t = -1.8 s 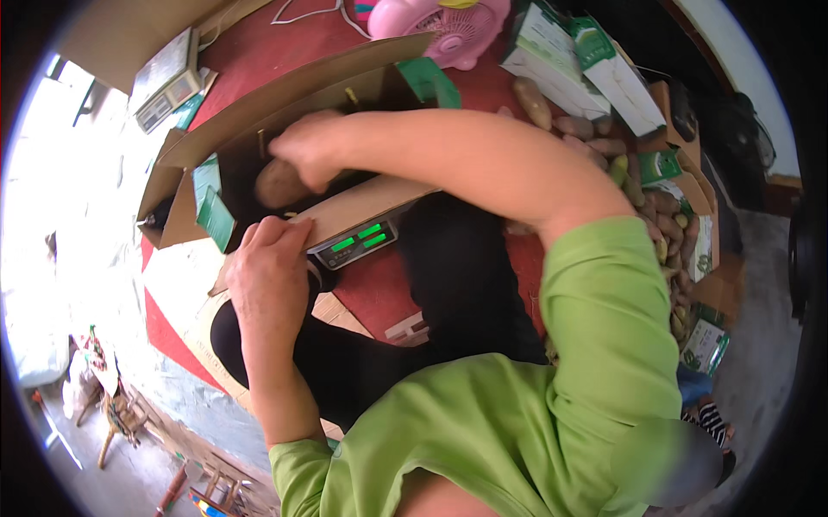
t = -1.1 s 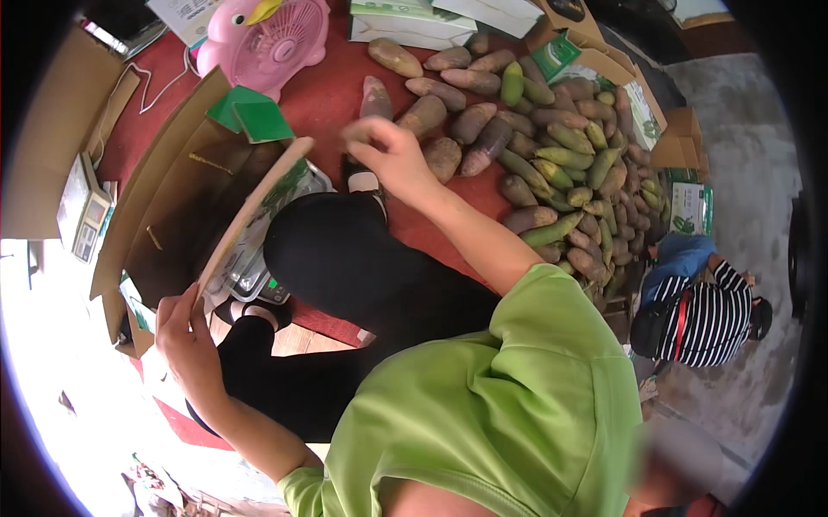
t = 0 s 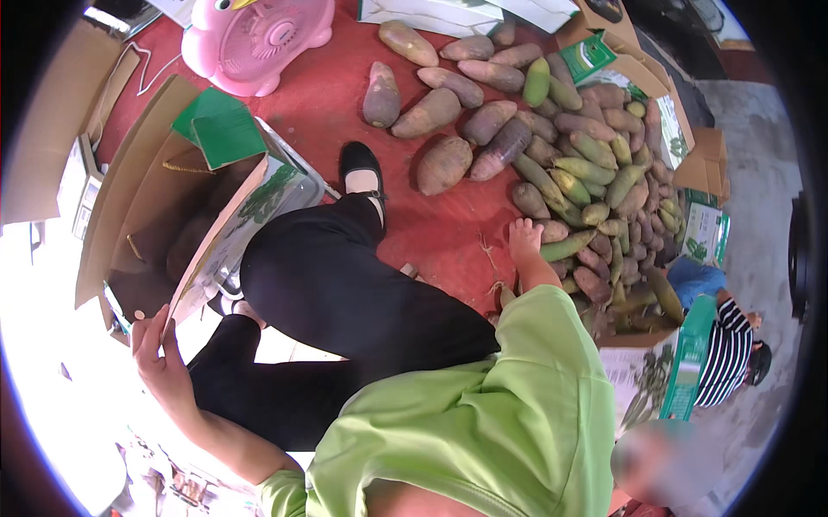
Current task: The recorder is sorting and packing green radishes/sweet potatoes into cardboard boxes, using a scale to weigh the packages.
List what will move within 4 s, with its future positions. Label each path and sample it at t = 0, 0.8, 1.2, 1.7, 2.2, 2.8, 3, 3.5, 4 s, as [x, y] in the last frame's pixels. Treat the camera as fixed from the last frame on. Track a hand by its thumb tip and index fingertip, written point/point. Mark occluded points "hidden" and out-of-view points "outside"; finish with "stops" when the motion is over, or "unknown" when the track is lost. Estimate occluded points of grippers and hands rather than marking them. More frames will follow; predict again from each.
long brown radish: [546, 231] [497, 232] [456, 187] [113, 124] [107, 297] hidden hidden hidden hidden
left hand: [166, 326]/[162, 308] [179, 337]/[171, 313] [181, 333]/[174, 314] [181, 332]/[176, 314] [181, 328]/[177, 311] [171, 327]/[166, 309] [166, 322]/[161, 308] [130, 337]/[127, 316] [119, 340]/[116, 317]
right hand: [516, 236]/[515, 228] [501, 243]/[501, 218] [457, 200]/[469, 169] [145, 149]/[131, 10] [178, 218]/[161, 179] [386, 174]/[383, 164] [407, 228]/[404, 218] [485, 217]/[492, 203] [477, 249]/[493, 217]

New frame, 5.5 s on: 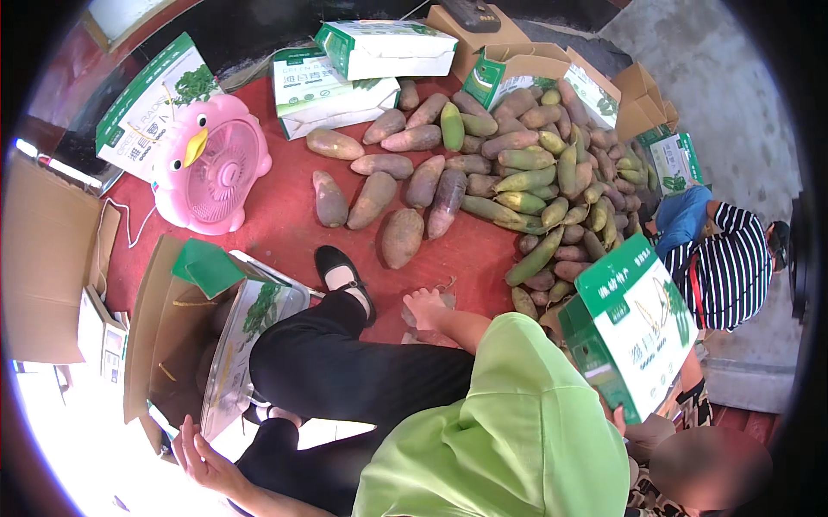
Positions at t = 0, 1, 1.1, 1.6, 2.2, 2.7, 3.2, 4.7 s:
stubby brown radish: [431, 306] [125, 351] [146, 398] hidden hidden hidden hidden hidden
green radish: hidden hidden hidden [437, 254] [437, 254] [437, 254] [449, 255] [131, 354]
left hand: [189, 436]/[184, 421] [233, 433]/[219, 429] [229, 434]/[216, 430] [211, 426]/[205, 416] [184, 427]/[178, 415] [181, 429]/[174, 416] [186, 428]/[180, 415] [207, 417]/[196, 413]
right hand: [418, 321]/[410, 303] [173, 352]/[125, 293] [180, 390]/[142, 357] [269, 277]/[261, 260] [428, 310]/[426, 305] [431, 271]/[428, 253] [424, 280]/[420, 276] [79, 282]/[62, 250]

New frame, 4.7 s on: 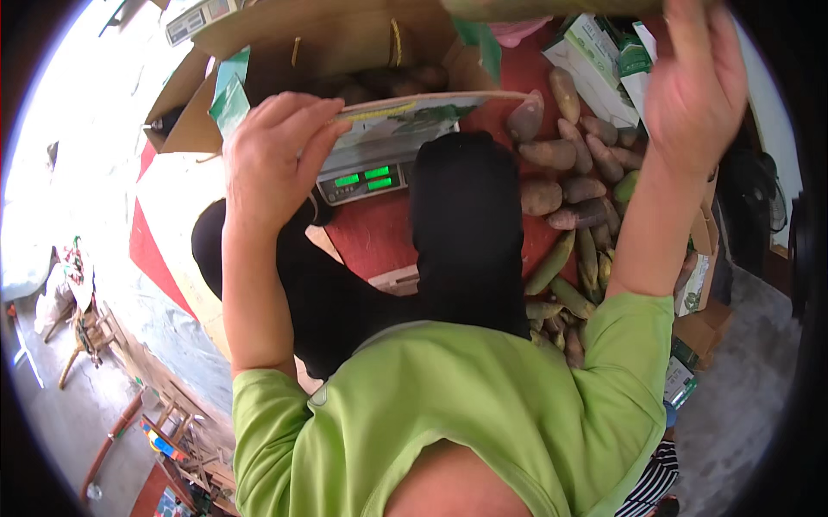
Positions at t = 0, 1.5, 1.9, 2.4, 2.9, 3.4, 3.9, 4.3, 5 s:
green and white cardboard box: [356, 84] [356, 84] [356, 84] [359, 73] [356, 69] [352, 79] [353, 76] [355, 71] [260, 76]
green radish: [556, 6] [387, 66] stops
left hand: [342, 124]/[336, 106] [150, 107]/[167, 88] [144, 88]/[160, 81] [210, 97]/[220, 105] [210, 99]/[222, 102] [214, 100]/[225, 100] [218, 99]/[229, 98] [227, 97]/[238, 99] [161, 147]/[162, 137]

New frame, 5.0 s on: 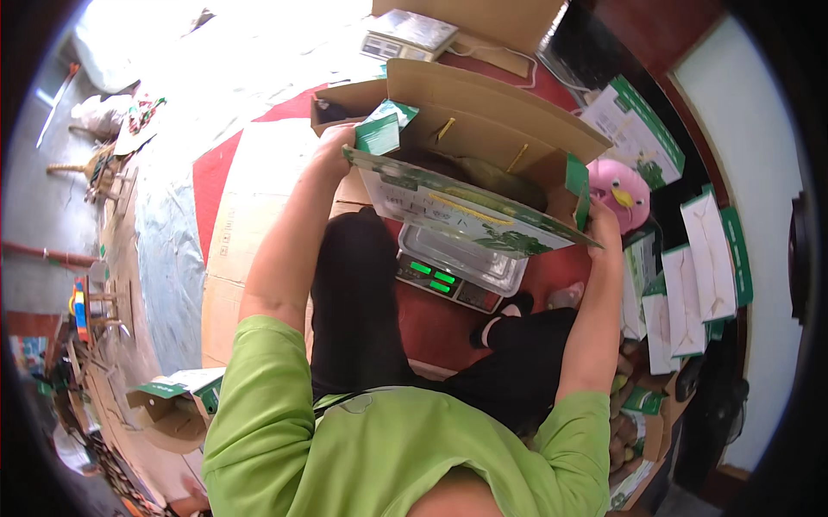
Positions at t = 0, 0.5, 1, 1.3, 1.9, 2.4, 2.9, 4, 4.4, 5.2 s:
green and white cardboard box: [472, 168] [305, 176] [247, 302] [277, 325] [277, 325] hidden hidden hidden hidden hidden
green and white cardboard box: [714, 255] [714, 255] [714, 255] [714, 255] [714, 255] [714, 255] [759, 292] [773, 289] [640, 189] [534, 210]
left hand: [362, 134]/[369, 129] [223, 193]/[233, 190] [184, 261]/[192, 264] [183, 261]/[190, 261] [210, 205]/[212, 196] [481, 192]/[494, 188] [504, 231]/[519, 226] [525, 195]/[527, 193] [490, 148]/[508, 159] [379, 167]/[396, 165]
right hand: [584, 199]/[577, 192] [429, 157]/[422, 150] [323, 290]/[326, 285] [294, 288]/[293, 286] [607, 182]/[603, 173] [701, 322]/[689, 326] [740, 328]/[729, 348] [719, 373]/[713, 356] [696, 319]/[701, 279] [600, 274]/[606, 260]

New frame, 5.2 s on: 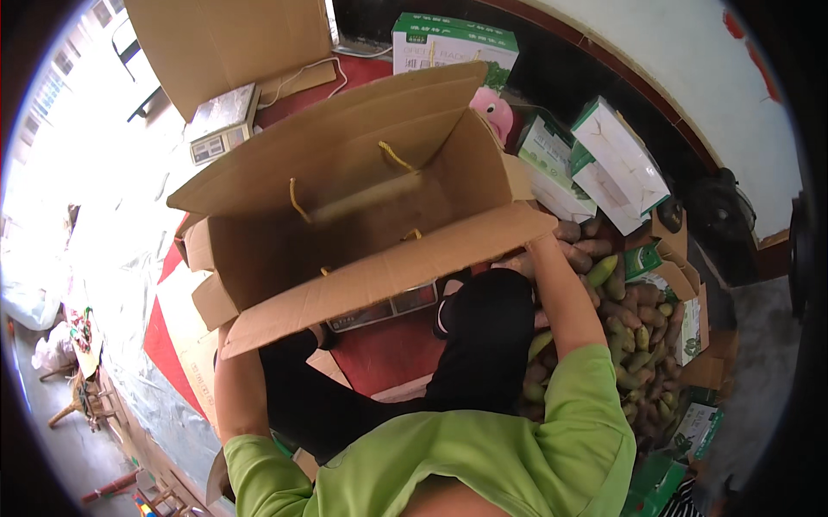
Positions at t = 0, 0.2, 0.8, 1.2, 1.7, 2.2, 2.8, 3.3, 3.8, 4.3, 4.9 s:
green and white cardboard box: [362, 213] [354, 214] [351, 234] [350, 231] [359, 241] stops
tapered green radish: [502, 342] [502, 342] [502, 342] [502, 342] [502, 342] [502, 342] [505, 343] [518, 306] [353, 191] hidden hidden
left hand: [228, 281]/[240, 266] [232, 243]/[243, 230] [261, 283]/[251, 265] [271, 285]/[265, 272] [344, 343]/[349, 336] [317, 278]/[319, 257] [320, 299]/[342, 270] [324, 299]/[342, 273] [321, 299]/[340, 272] [319, 297]/[342, 273] [308, 302]/[336, 271]
right hand: [484, 201]/[482, 183] [467, 216]/[463, 206] [443, 253]/[436, 244] [451, 249]/[444, 236] [489, 289]/[488, 274] [495, 360]/[496, 359] [493, 354]/[500, 357] [517, 344]/[526, 319] [394, 206]/[374, 165] [394, 247]/[379, 238] [507, 336]/[510, 334]

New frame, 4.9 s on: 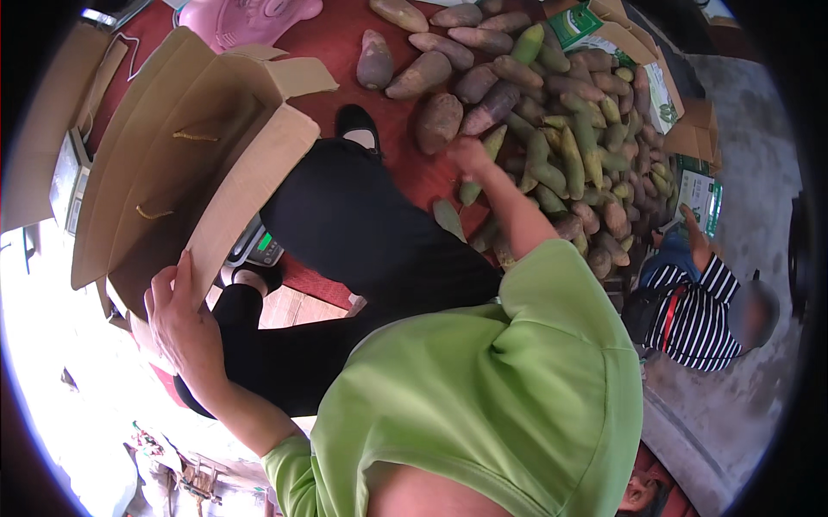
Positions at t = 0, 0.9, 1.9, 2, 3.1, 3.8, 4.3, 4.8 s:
long green radish: [483, 162] [472, 157] [165, 137] [167, 150] [230, 165] stops
tan-brown radish: hidden hidden hidden hidden [460, 167] [469, 164] [449, 157] [303, 12]
right hand: [446, 159]/[449, 154] [453, 163]/[453, 171] [272, 75]/[217, 45] [255, 88]/[202, 68] [418, 105]/[417, 90] [440, 175]/[442, 166] [449, 167]/[451, 140] [379, 24]/outside

